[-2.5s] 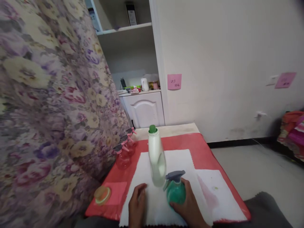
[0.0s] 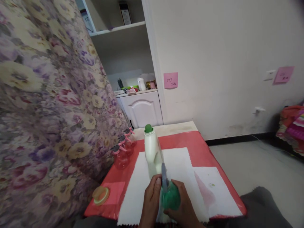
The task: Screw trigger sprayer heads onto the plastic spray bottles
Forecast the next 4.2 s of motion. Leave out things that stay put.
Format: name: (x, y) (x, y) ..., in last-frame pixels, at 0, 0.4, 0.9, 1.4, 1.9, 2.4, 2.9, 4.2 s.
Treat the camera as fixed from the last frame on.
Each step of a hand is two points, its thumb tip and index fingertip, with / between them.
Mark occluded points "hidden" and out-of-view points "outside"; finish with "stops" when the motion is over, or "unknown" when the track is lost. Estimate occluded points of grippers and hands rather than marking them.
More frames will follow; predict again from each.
left hand: (160, 179)/(165, 176) (169, 178)/(173, 179) (169, 178)/(172, 180) (166, 172)/(165, 164) (168, 173)/(168, 166) (169, 173)/(169, 167) stops
right hand: (170, 212)/(172, 182) (170, 212)/(171, 180) (170, 199)/(170, 179) (166, 187)/(164, 182) (166, 186)/(165, 185) (166, 183)/(168, 185) (166, 189)/(167, 180) (169, 189)/(167, 183)

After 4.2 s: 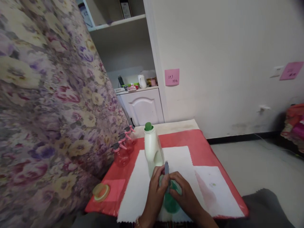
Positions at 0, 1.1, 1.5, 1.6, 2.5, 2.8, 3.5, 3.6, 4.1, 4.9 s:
gray trigger sprayer head with pale green trigger: (167, 174) (167, 175) (167, 174) (167, 174) (168, 174) (164, 170) (148, 168) (149, 167) (131, 175) (137, 176)
left hand: (168, 174)/(170, 167) (168, 174)/(169, 165) (168, 173)/(169, 165) (167, 173)/(168, 164) (171, 185)/(169, 176) (168, 180)/(166, 173) (157, 176)/(151, 167) (156, 176)/(150, 168) (139, 183)/(135, 171) (131, 182)/(137, 177)
right hand: (169, 188)/(167, 182) (168, 191)/(166, 180) (168, 189)/(166, 180) (168, 188)/(167, 180) (170, 193)/(168, 177) (172, 214)/(173, 177) (169, 214)/(172, 180) (169, 214)/(172, 180) (171, 214)/(172, 181) (175, 214)/(174, 183)

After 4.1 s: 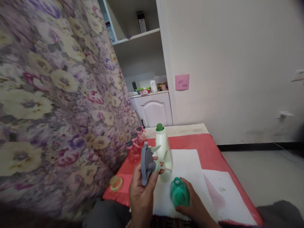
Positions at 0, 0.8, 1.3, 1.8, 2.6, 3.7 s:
green translucent spray bottle: (180, 194) (181, 196) (182, 190) (182, 149) (170, 126) (169, 123)
gray trigger sprayer head with pale green trigger: (148, 163) (148, 171) stops
left hand: (155, 170)/(150, 162) (142, 176)/(148, 172) stops
right hand: (179, 209)/(181, 179) (183, 210)/(182, 181) (180, 198)/(185, 178) (180, 157)/(183, 140) (177, 131)/(169, 118) (177, 127)/(166, 116)

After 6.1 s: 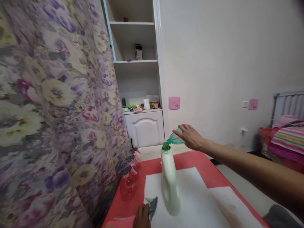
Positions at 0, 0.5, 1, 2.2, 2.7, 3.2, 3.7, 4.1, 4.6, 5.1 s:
green translucent spray bottle: (178, 137) (177, 136) (177, 135) (170, 132) (171, 135) (182, 146) (202, 215) (202, 219) stops
gray trigger sprayer head with pale green trigger: hidden hidden (153, 207) (153, 207) (153, 207) (152, 205) (154, 207) (166, 199) (188, 173) (196, 182)
right hand: (187, 137)/(174, 131) (186, 137)/(173, 131) (184, 136)/(171, 131) (171, 141)/(161, 139) (173, 144)/(163, 140) (188, 155)/(182, 136) outside/(201, 199) outside/(201, 201) stops

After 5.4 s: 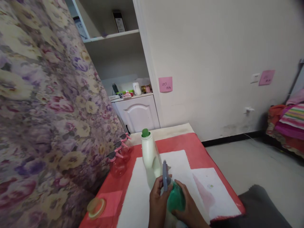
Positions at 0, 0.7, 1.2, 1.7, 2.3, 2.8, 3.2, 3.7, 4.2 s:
left hand: (172, 183)/(169, 178) (171, 187)/(171, 181) (172, 186)/(171, 181) (172, 190)/(171, 181) (169, 176)/(171, 178) (172, 174)/(170, 180) (171, 172)/(170, 180) (171, 174)/(169, 182) (171, 175)/(169, 182)
right hand: (173, 211)/(176, 182) (175, 212)/(176, 182) (176, 209)/(178, 180) (174, 190)/(169, 182) (170, 186)/(168, 182) (170, 187)/(170, 184) (171, 186)/(170, 184) (170, 183)/(173, 183) (170, 186)/(170, 179)

